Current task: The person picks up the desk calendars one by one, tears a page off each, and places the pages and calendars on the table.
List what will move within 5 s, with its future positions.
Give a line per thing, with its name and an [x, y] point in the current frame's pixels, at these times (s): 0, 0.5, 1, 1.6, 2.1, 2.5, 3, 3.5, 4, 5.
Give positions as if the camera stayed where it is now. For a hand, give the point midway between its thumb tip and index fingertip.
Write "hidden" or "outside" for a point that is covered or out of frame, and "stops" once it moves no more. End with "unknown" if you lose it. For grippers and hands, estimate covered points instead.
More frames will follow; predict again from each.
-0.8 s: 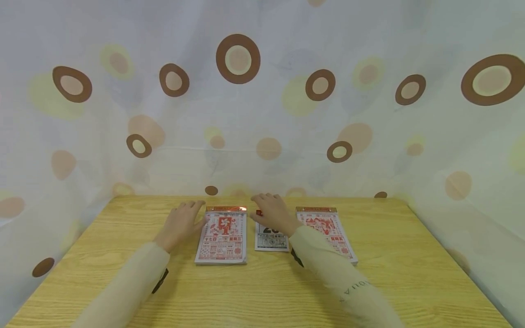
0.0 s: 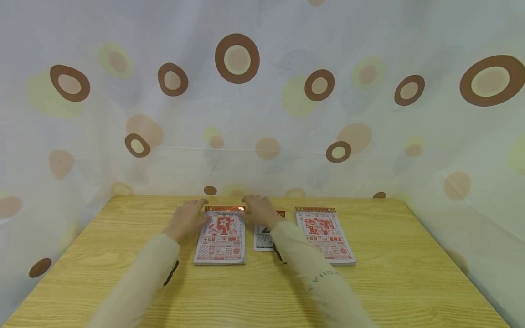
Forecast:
large tear-off calendar with red-gold binding: [221, 236] [220, 236] [220, 236] [220, 236] [221, 235] [221, 234] [221, 233] [222, 228] [225, 217] [232, 209]
thin red-printed calendar page: [221, 238] [220, 237] [220, 238] [220, 237] [221, 237] [221, 236] [221, 236] [222, 232] [225, 221] [232, 213]
left hand: [218, 208] [220, 209] [221, 208] [220, 208] [217, 206] [216, 202] [216, 199] [217, 193] [219, 184] [228, 177]
right hand: [248, 206] [245, 211] [244, 212] [244, 209] [244, 206] [243, 203] [243, 199] [244, 195] [248, 185] [256, 178]

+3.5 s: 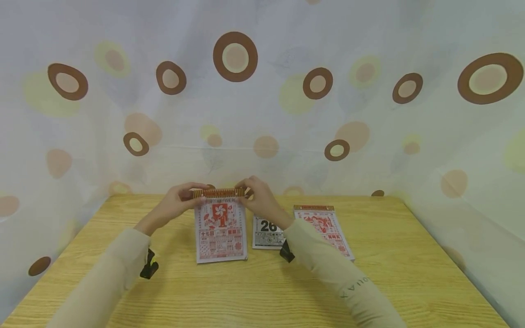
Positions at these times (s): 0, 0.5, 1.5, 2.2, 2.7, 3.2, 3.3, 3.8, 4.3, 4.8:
large tear-off calendar with red-gold binding: [221, 226] [223, 215] [231, 207] [237, 210] [238, 210] [239, 210] [239, 209] stops
thin red-printed calendar page: [221, 230] [223, 219] [231, 211] [237, 214] [238, 214] [239, 214] [239, 213] [239, 211] stops
left hand: [215, 192] [218, 183] [227, 175] [233, 178] [232, 177] [232, 177] [232, 176] [232, 175] stops
right hand: [243, 193] [246, 184] [255, 176] [260, 177] [265, 176] [270, 181] [268, 185] [254, 209] [244, 225] [238, 233]

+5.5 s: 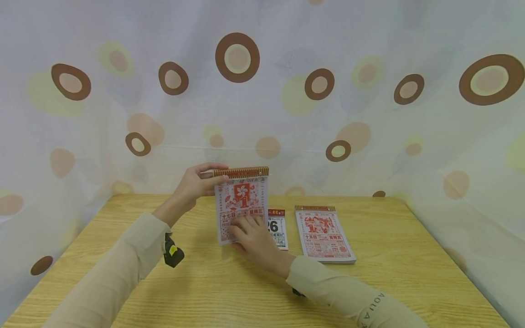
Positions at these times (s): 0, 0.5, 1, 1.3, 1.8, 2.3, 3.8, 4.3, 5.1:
thin red-printed calendar page: [242, 209] [242, 208] [242, 208] [242, 208] [242, 207] [241, 206] [252, 201] [255, 200] [257, 200]
right hand: [237, 233] [237, 233] [239, 235] [240, 235] [243, 234] [249, 226] [274, 199] [280, 198] [281, 197]

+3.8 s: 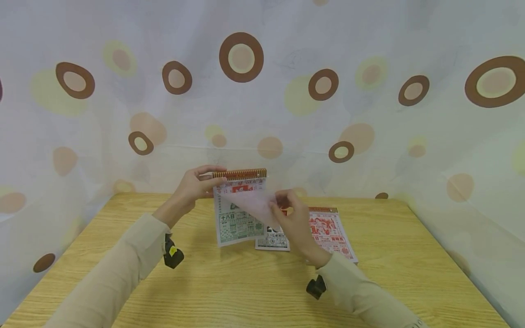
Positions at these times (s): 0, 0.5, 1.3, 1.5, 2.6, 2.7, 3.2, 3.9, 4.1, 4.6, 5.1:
thin red-printed calendar page: [254, 201] [257, 200] [258, 201] [257, 201] [260, 202] [260, 202] [264, 203] stops
right hand: [276, 199] [282, 199] [283, 198] [282, 199] [287, 198] [288, 198] [290, 196] [290, 196] [291, 196] stops

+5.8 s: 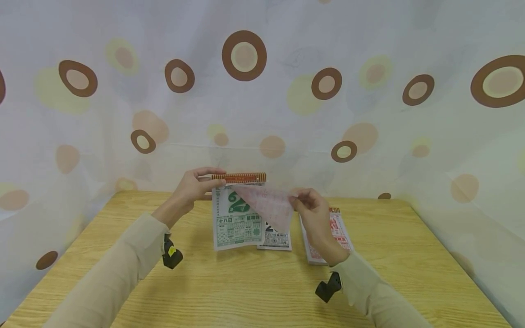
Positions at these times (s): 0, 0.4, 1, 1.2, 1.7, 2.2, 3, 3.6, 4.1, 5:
thin red-printed calendar page: [269, 203] [267, 202] [269, 203] [269, 204] [270, 205] [270, 206] [273, 206] [276, 204] stops
right hand: [296, 197] [295, 197] [293, 194] [293, 194] [294, 193] [293, 195] [301, 195] [304, 193] stops

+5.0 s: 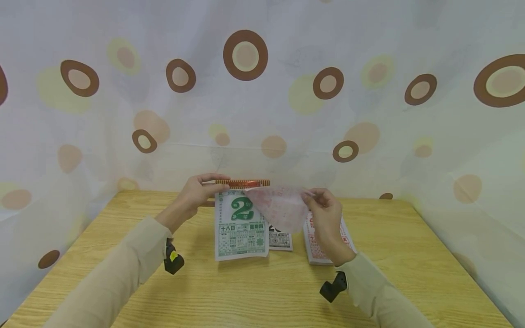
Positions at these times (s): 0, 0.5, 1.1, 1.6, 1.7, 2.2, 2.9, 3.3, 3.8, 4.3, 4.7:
large tear-off calendar with red-gold binding: [242, 220] [242, 220] [233, 221] [231, 223] [229, 222] [229, 225] [223, 221] [219, 214] [217, 206] [218, 202] [221, 203]
thin red-printed calendar page: [281, 206] [281, 207] [287, 197] [292, 196] [293, 194] [293, 191] [298, 194] [290, 196] [280, 207] [263, 221] [251, 224]
left hand: [237, 183] [236, 182] [228, 183] [226, 184] [225, 184] [226, 186] [220, 183] [217, 177] [216, 171] stops
right hand: [308, 193] [310, 193] [322, 189] [327, 187] [329, 186] [330, 185] [334, 186] [325, 190] [311, 197] [291, 203] [277, 206]

